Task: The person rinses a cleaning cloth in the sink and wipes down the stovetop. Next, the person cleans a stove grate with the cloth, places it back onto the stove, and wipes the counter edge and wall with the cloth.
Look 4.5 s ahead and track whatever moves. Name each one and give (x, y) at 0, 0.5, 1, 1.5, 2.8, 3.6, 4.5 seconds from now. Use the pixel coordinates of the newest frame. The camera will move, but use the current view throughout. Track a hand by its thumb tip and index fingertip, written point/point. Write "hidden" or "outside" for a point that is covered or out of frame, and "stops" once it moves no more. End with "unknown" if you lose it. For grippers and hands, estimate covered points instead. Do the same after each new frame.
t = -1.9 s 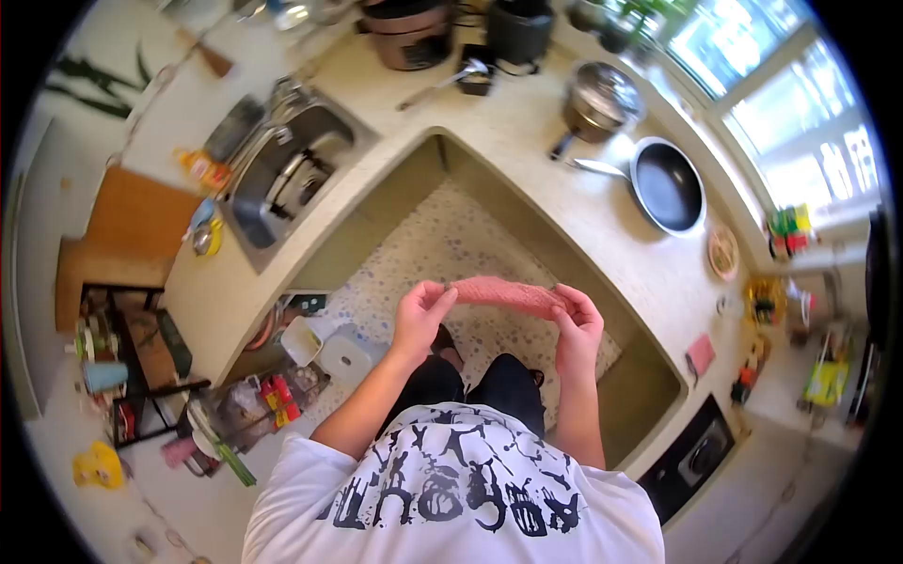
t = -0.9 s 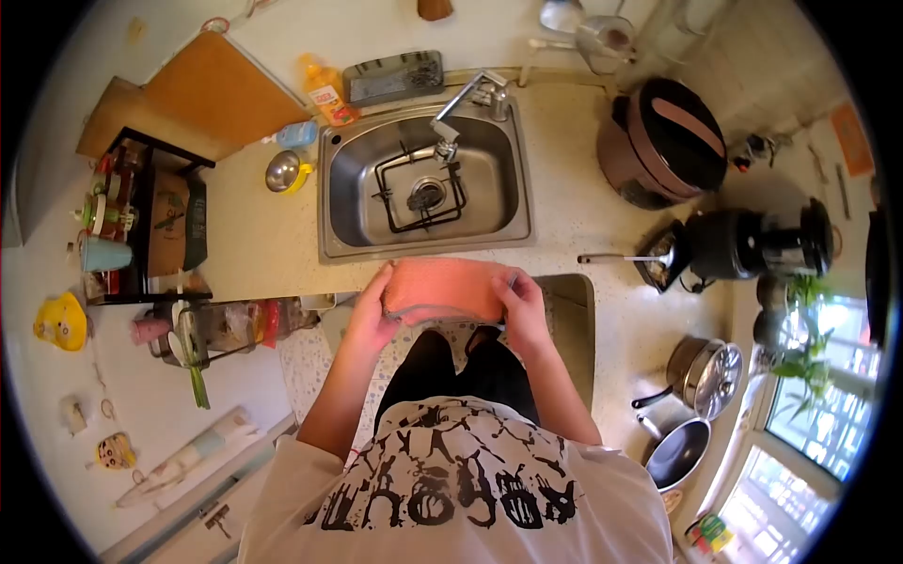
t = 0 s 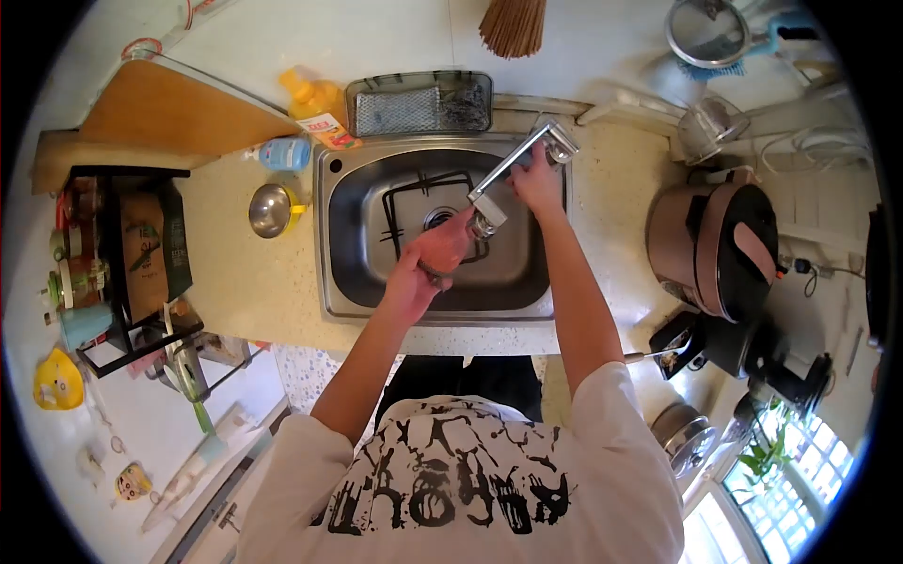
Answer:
pink cleaning cloth with grey trim: (446, 245) (458, 241) (473, 248) (457, 241) (475, 259) (474, 253) (467, 252)
left hand: (415, 241)/(437, 235) (439, 231)/(461, 225) (450, 230)/(475, 228) (441, 225)/(449, 229) (457, 215)/(474, 225) (467, 220)/(461, 210) (450, 244)/(453, 239)
right hand: (518, 167)/(538, 132) (510, 202)/(478, 208) (511, 206)/(485, 208) (475, 231)/(462, 227) (492, 239)/(478, 239) (477, 229)/(468, 233) (479, 237)/(477, 220)

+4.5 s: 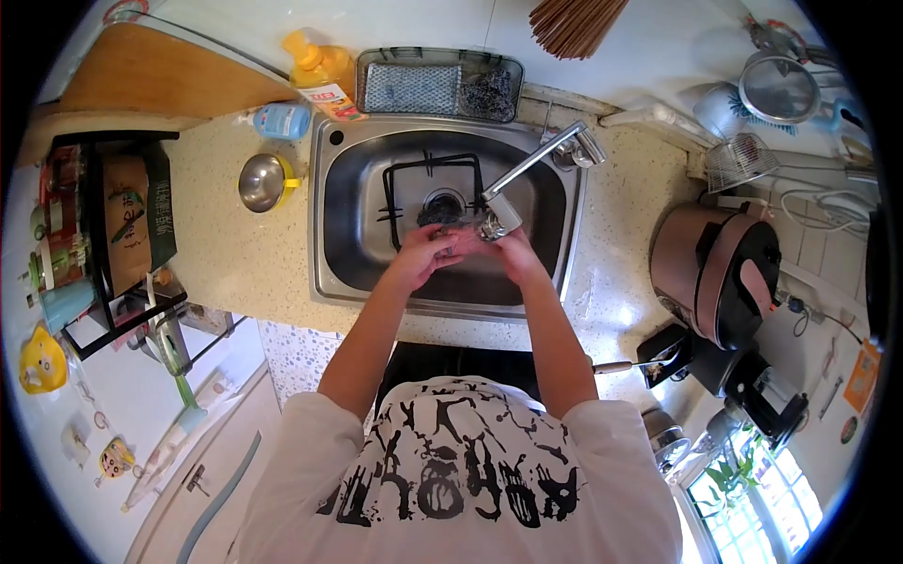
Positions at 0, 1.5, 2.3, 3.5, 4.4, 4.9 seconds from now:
pink cleaning cloth with grey trim: (470, 244) (478, 249) (476, 245) (472, 238) (450, 250) (450, 246)
left hand: (454, 235)/(457, 229) (462, 206)/(472, 223) (461, 206)/(483, 216) (462, 206)/(480, 212) (441, 209)/(451, 243) (424, 216)/(453, 233)
right hand: (485, 230)/(484, 212) (493, 210)/(483, 211) (479, 239)/(476, 231) (520, 171)/(536, 125) (469, 275)/(475, 256) (449, 268)/(462, 253)

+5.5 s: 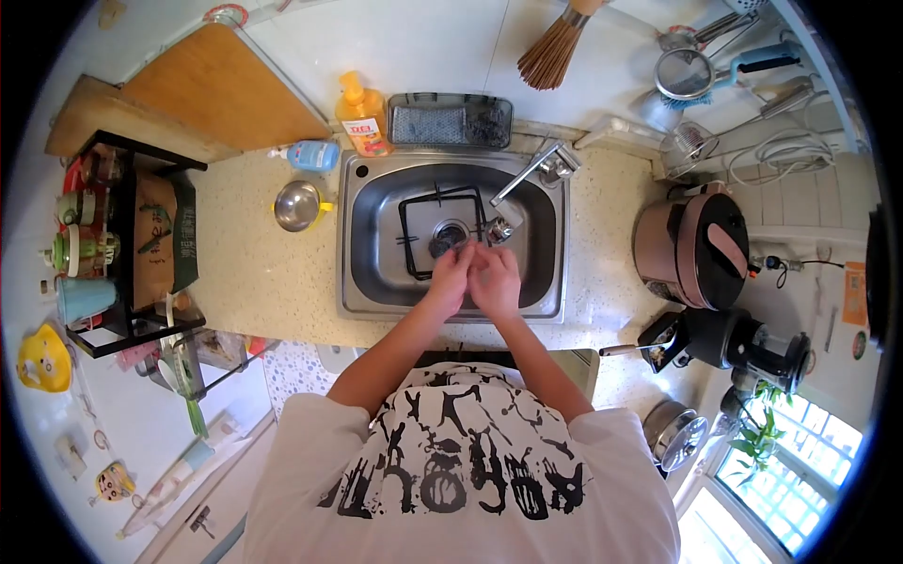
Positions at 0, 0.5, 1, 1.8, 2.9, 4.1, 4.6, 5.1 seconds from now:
pink cleaning cloth with grey trim: (476, 258) (472, 245) (450, 240) (464, 204) (458, 235) (457, 240) (454, 257) (547, 321)
left hand: (470, 244)/(477, 242) (459, 244)/(479, 234) (419, 249)/(450, 242) (369, 261)/(389, 257) (390, 256)/(407, 253) (391, 260)/(406, 258) (418, 259)/(425, 249) (531, 310)/(535, 302)
right hand: (478, 265)/(480, 248) (462, 255)/(479, 226) (443, 208)/(441, 227) (441, 173)/(447, 194) (462, 192)/(462, 224) (469, 203)/(451, 230) (483, 226)/(447, 237) (593, 321)/(558, 298)

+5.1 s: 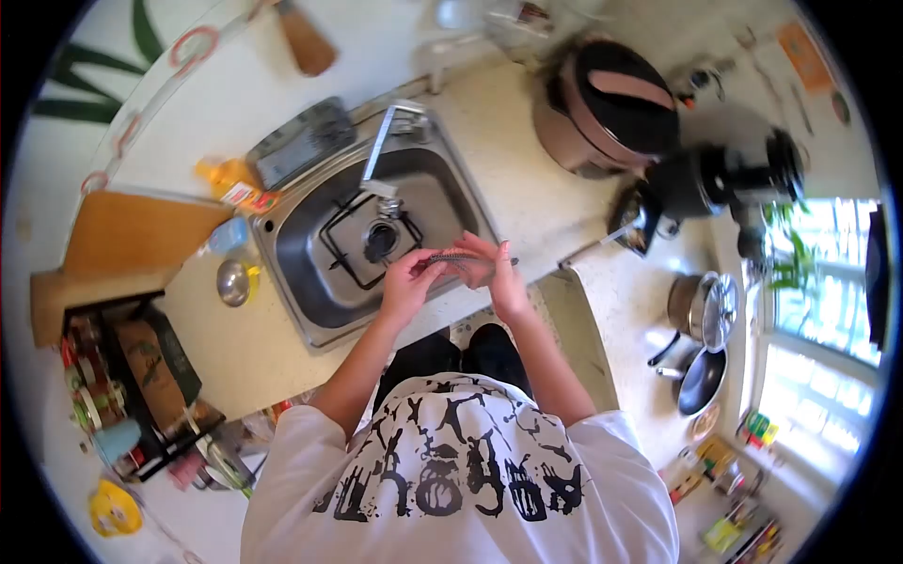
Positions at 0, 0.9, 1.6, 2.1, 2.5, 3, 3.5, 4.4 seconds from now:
pink cleaning cloth with grey trim: (463, 265) (639, 456) (597, 510) (580, 530) (587, 543) (622, 542) (637, 523) (632, 525)
left hand: (441, 263)/(444, 254) (638, 419)/(648, 409) (607, 492)/(609, 483) (607, 518)/(607, 517) (609, 535)/(607, 532) (640, 536)/(637, 535) (643, 512)/(651, 511) (644, 514)/(654, 507)
right hand: (507, 240)/(466, 237) (657, 463)/(636, 449) (596, 537)/(596, 518) (556, 545)/(554, 545) (562, 554)/(563, 550) (606, 557)/(604, 553) (637, 520)/(641, 524) (637, 517)/(644, 518)

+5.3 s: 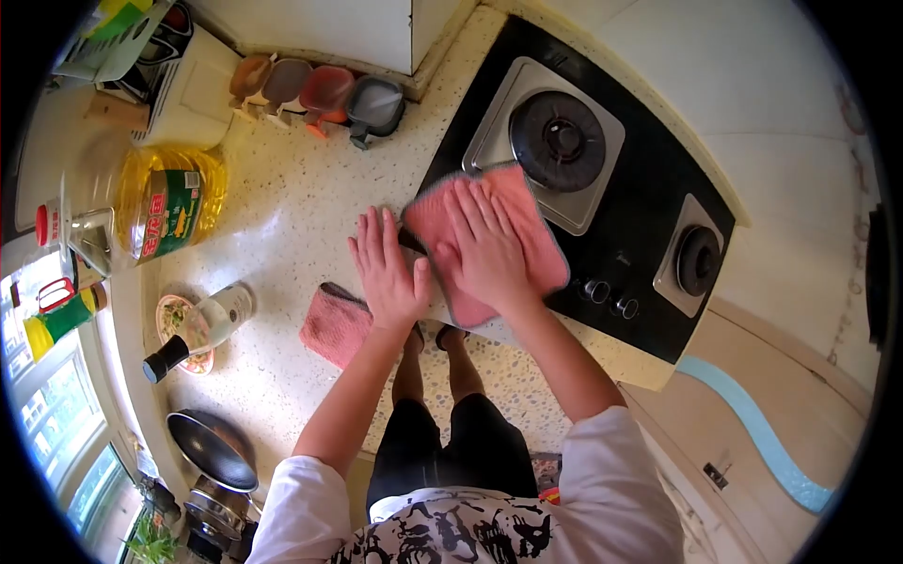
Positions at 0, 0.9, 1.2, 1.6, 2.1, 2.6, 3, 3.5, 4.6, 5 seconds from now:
pink cleaning cloth with grey trim: (487, 240) (564, 254) (574, 246) (545, 261) (538, 256) (543, 259) (538, 251) (536, 241) (517, 243) (464, 162)
right hand: (446, 243)/(455, 193) (546, 242)/(575, 210) (568, 225)/(592, 199) (521, 253)/(536, 217) (529, 252)/(549, 217) (520, 251)/(533, 216) (519, 247)/(523, 208) (527, 235)/(514, 201) (485, 259)/(484, 212) (428, 134)/(460, 93)

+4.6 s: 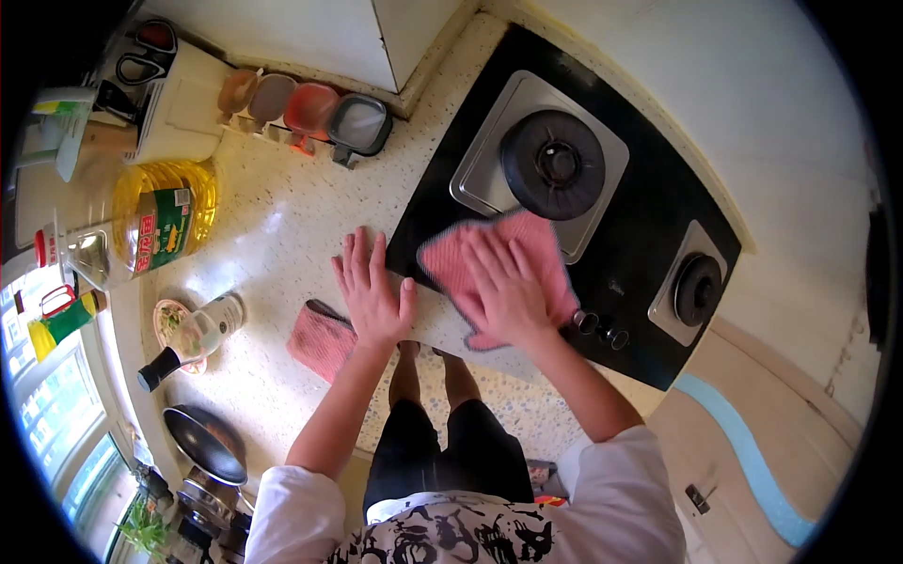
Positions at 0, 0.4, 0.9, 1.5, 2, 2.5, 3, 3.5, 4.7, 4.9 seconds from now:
pink cleaning cloth with grey trim: (501, 275) (450, 187) (492, 81) (566, 83) (654, 169) (692, 214) (708, 227) (721, 272) (681, 361) (676, 355)
left hand: (412, 276)/(378, 234) (411, 276)/(377, 234) (405, 276)/(377, 233) (413, 277)/(382, 235) (438, 289)/(413, 246) (575, 345)/(574, 306) (577, 347)/(575, 306) unknown
right hand: (467, 289)/(468, 241) (414, 156)/(449, 113) (461, 59)/(491, 20) (569, 108)/(552, 71) (641, 178)/(652, 140) (690, 212)/(695, 186) (711, 237)/(713, 213) (715, 281)/(728, 264) (676, 363)/(696, 354) (659, 354)/(678, 338)

